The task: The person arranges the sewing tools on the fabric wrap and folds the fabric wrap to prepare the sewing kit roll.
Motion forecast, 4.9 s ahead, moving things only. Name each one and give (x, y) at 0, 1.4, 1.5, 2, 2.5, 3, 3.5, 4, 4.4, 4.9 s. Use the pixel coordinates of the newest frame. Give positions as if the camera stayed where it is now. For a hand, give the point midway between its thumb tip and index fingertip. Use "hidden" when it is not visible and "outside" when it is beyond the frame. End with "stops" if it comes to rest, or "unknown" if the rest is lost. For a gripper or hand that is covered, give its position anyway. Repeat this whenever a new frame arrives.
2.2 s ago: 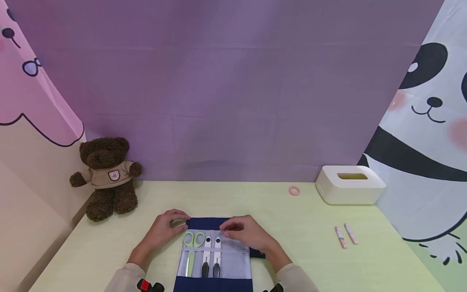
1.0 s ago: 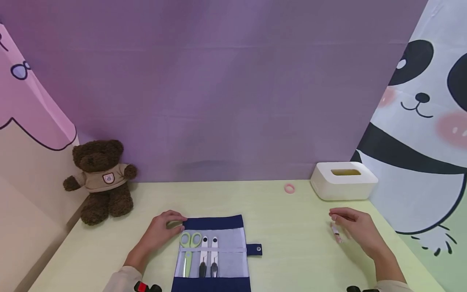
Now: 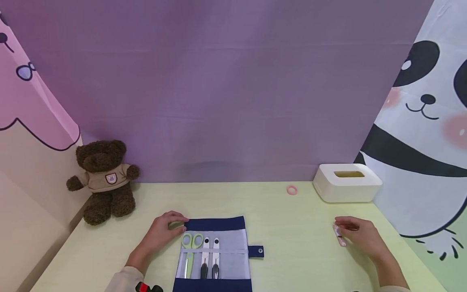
small pink and white stick-shaped tool: hidden (351, 232) (351, 232) (352, 232) (352, 221) (318, 209) (266, 207) (233, 223) (227, 236) (226, 238)
right hand: (341, 222) (352, 222) (352, 222) (353, 221) (352, 210) (321, 198) (273, 198) (242, 212) (235, 224) (234, 228)

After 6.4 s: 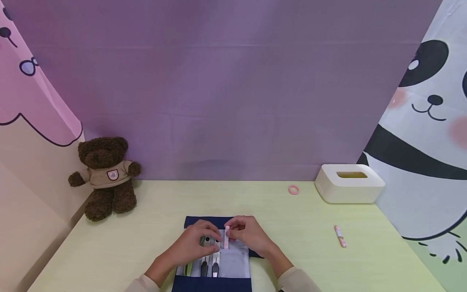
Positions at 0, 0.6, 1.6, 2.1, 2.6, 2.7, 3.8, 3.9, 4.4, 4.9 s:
small pink and white stick-shaped tool: (227, 237) (229, 237) (228, 237) (227, 238) (226, 241) (226, 241) (226, 241) (226, 242) (225, 246) (226, 247)

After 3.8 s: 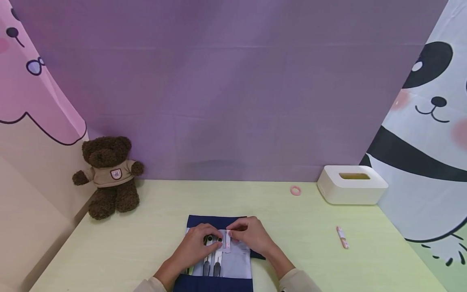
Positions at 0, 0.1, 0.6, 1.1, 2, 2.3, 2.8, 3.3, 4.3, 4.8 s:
small pink and white stick-shaped tool: (228, 241) (228, 242) (227, 246) (228, 247) (227, 252) stops
right hand: (236, 228) (235, 228) (236, 231) (236, 234) (236, 238) (236, 236) (247, 227) (299, 213) (345, 222) (342, 227)

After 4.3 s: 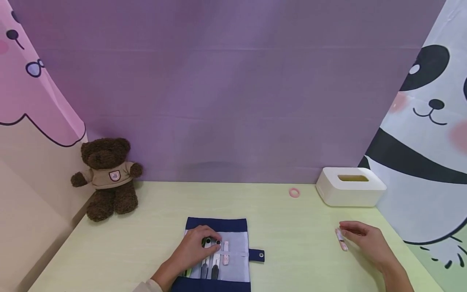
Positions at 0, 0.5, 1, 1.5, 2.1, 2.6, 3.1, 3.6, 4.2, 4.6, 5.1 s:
small pink and white stick-shaped tool: (341, 239) (342, 240) (342, 240) (338, 237) (288, 225) (258, 226) (245, 237) (244, 241) (244, 241) (243, 242) (242, 247)
left hand: (231, 239) (231, 239) (231, 240) (231, 239) (231, 239) (239, 241) (247, 248) stops
right hand: (344, 224) (341, 229) (341, 228) (342, 225) (295, 213) (266, 215) (253, 224) (251, 228) (251, 229) (250, 229) (248, 233)

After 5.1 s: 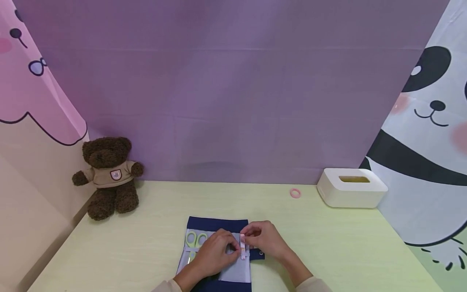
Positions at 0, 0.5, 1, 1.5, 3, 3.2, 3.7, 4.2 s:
left hand: (249, 248) (249, 248) (249, 248) (249, 248) (220, 222) (209, 218) (204, 219) (203, 220)
right hand: (249, 233) (250, 235) (249, 236) (250, 237) (255, 234) (254, 246) (253, 283) (255, 286)

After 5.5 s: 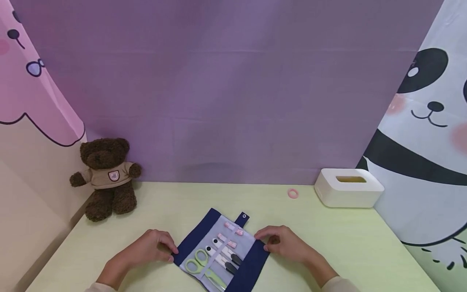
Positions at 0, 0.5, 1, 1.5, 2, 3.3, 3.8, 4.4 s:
navy and lavender fabric tool wrap: (220, 254) (220, 254) (222, 254) (226, 252) (226, 252) (227, 248) (226, 245) (226, 244)
small pink and white stick-shaped tool: (234, 229) (232, 226) (229, 226) (224, 223) stops
left hand: (188, 253) (197, 242) (200, 246) (201, 258) (204, 263) (219, 262) (218, 255) (216, 248)
right hand: (268, 240) (268, 237) (264, 240) (262, 227) (267, 240) (259, 267) (259, 257) (256, 245)

